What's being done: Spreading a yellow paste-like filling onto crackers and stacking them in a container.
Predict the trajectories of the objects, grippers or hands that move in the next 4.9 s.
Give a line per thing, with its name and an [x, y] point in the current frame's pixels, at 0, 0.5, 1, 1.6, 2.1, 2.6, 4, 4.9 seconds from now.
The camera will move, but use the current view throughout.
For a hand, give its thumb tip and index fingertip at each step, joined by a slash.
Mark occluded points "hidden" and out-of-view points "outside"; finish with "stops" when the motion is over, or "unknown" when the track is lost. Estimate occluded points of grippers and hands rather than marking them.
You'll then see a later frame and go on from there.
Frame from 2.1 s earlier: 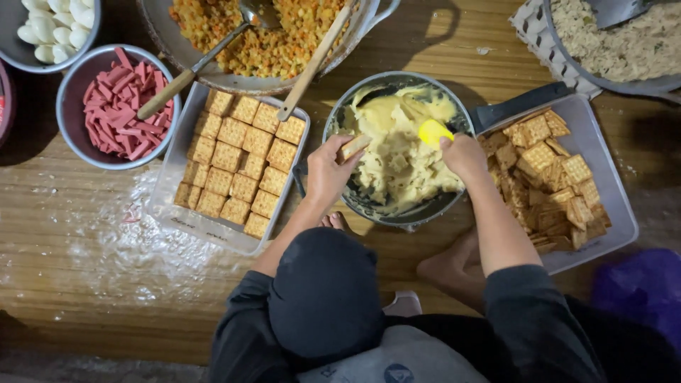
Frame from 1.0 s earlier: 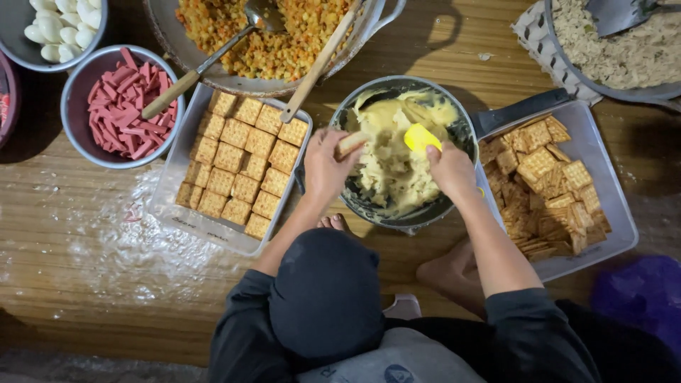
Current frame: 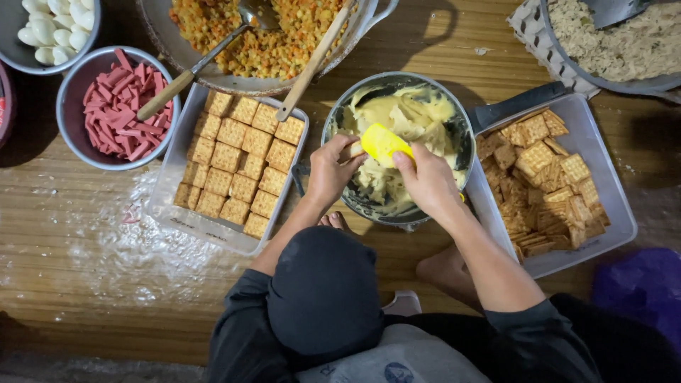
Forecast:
yellow spatula: [392, 149] [391, 150] [431, 138] [417, 130] [380, 150] [407, 133] [426, 137] [382, 152]
left hand: [371, 156]/[361, 138] [370, 152]/[359, 137] [362, 147]/[348, 135] [361, 154]/[350, 139] [360, 157]/[352, 139] [365, 156]/[346, 134] [366, 155]/[356, 136] [356, 156]/[352, 138]
right hand: [390, 155]/[405, 168] [390, 156]/[407, 167] [435, 143]/[444, 152] [413, 143]/[430, 150] [376, 156]/[396, 166] [408, 146]/[418, 156] [424, 146]/[436, 155] [382, 159]/[399, 166]

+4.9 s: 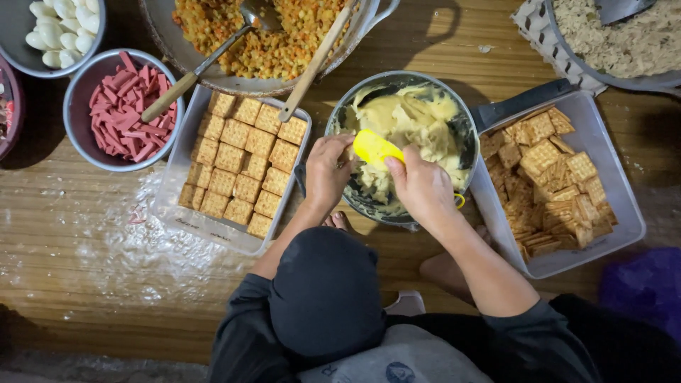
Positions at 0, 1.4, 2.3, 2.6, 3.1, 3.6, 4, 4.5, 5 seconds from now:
yellow spatula: [384, 152] [393, 145] [389, 146] [420, 152] [446, 144] [449, 145] [460, 147] [505, 107] outside
filled cracker sandwich: [350, 152] [351, 147] [351, 147] [338, 148] [291, 161] [247, 178] [252, 168] [251, 161] [251, 161]
left hand: [358, 156]/[354, 139] [359, 154]/[352, 136] [364, 153]/[356, 134] [342, 155]/[331, 140] [278, 162]/[289, 156] [240, 178]/[243, 184] [245, 172]/[244, 177] [258, 161]/[243, 161] [512, 165]/[508, 167]
right hand: [384, 160]/[401, 166] [394, 151]/[410, 161] [386, 154]/[403, 161] [423, 156]/[438, 163] [458, 152]/[479, 156] [467, 159]/[478, 153] [474, 161]/[486, 156] [519, 132]/[534, 139] outside

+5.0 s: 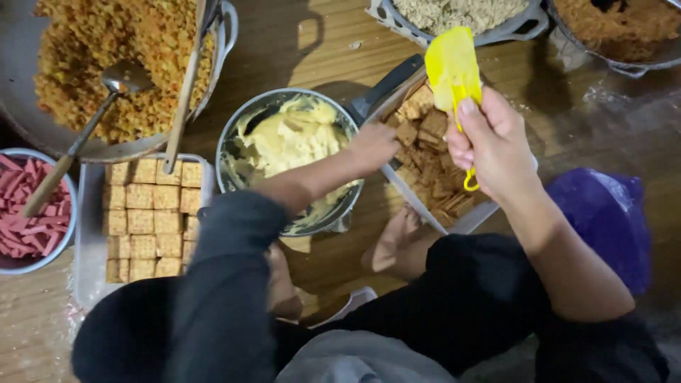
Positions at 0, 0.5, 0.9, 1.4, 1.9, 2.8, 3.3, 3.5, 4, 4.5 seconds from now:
yellow spatula: [456, 90] [507, 78] [444, 81] [341, 117] [302, 164] [262, 170] [258, 162] [272, 151] [278, 177] [279, 182]
square cracker: hidden hidden [393, 132] [253, 175] [152, 213] [176, 198] [185, 197] [199, 189] [256, 177] [239, 192]
left hand: [393, 148]/[389, 151] [416, 135]/[414, 131] [388, 139]/[384, 133] [252, 185]/[243, 176] [141, 220]/[141, 216] [170, 204]/[168, 199] [180, 204]/[178, 202] [201, 196]/[196, 188] [252, 187]/[250, 168] [240, 199]/[234, 195]
right hand: [466, 101]/[452, 112] [513, 93]/[503, 106] [453, 103]/[448, 117] [359, 136]/[363, 144] [316, 174]/[321, 169] [266, 172]/[269, 178] [259, 164]/[258, 170] [274, 157]/[281, 158] [280, 182]/[282, 182] [291, 189]/[283, 180]

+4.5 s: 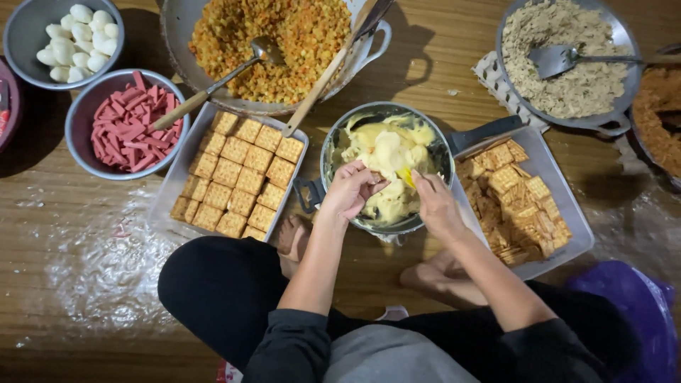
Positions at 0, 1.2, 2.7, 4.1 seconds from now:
yellow spatula: [409, 178] [418, 159] [428, 157] [429, 143]
square cracker: [378, 173] [367, 163] [370, 165] [373, 165]
left hand: [377, 180]/[372, 175] [365, 176]/[362, 171] [367, 178]/[359, 175] [363, 179]/[369, 157]
right hand: [418, 187]/[412, 177] [439, 176]/[432, 166] [436, 171]/[435, 163] [436, 163]/[432, 168]

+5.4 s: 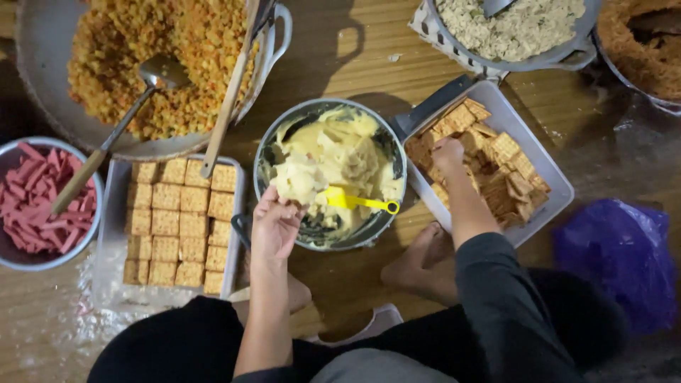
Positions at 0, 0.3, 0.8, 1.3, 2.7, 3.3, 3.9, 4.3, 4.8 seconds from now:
square cracker: [297, 185] [302, 188] [317, 186] [309, 193] [304, 212] [309, 217] [308, 223] [303, 224] [298, 233]
square cracker: hidden hidden [475, 120] [397, 129] [309, 217] [314, 223] [314, 228] [308, 228] [301, 236]
left hand: [294, 213]/[288, 182] [298, 216]/[294, 188] [312, 212]/[307, 180] [308, 218]/[300, 185] [308, 225]/[294, 202] [315, 241]/[298, 211] [314, 236]/[299, 217] [307, 241]/[287, 208] [311, 242]/[299, 226]
right hand: [434, 149]/[434, 149] [450, 123]/[464, 113] [487, 114]/[486, 116] [414, 136]/[416, 125] [316, 239]/[327, 185] [325, 244]/[330, 202] [321, 239]/[328, 214] [313, 237]/[321, 216] [308, 253]/[317, 227]

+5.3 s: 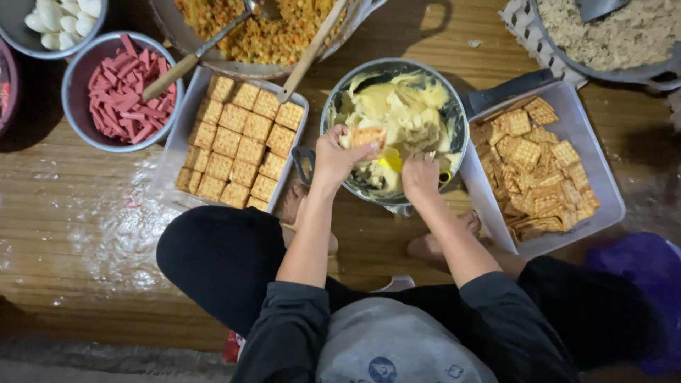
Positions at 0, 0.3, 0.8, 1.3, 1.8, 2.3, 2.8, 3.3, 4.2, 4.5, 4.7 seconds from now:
yellow spatula: [395, 161] [401, 153] [416, 134] [417, 183] [425, 211] [445, 203] [402, 143] [413, 138] [418, 137] [416, 138] [414, 142]
square cracker: [365, 135] [360, 129] [357, 136] [335, 122] [338, 128] [350, 133] [365, 140] [375, 143] stops
square cracker: [367, 139] [362, 133] [352, 132] [338, 127] [341, 133] [355, 137] [363, 143] [372, 141] [370, 149] stops
left hand: [378, 146]/[354, 137] [372, 139]/[349, 133] [372, 138]/[357, 124] [353, 132]/[333, 125] [353, 135]/[335, 130] [365, 141]/[348, 125] [376, 146]/[368, 131] [383, 150]/[379, 135] [382, 157]/[369, 122] [383, 155]/[370, 139] [384, 154]/[375, 137]
right hand: [410, 169]/[411, 165] [402, 176]/[414, 163] [425, 146]/[429, 152] [423, 198]/[420, 183] [438, 224]/[436, 216] [461, 209]/[463, 218] [404, 149]/[420, 151] [411, 143]/[428, 148] [409, 148]/[422, 154] stops

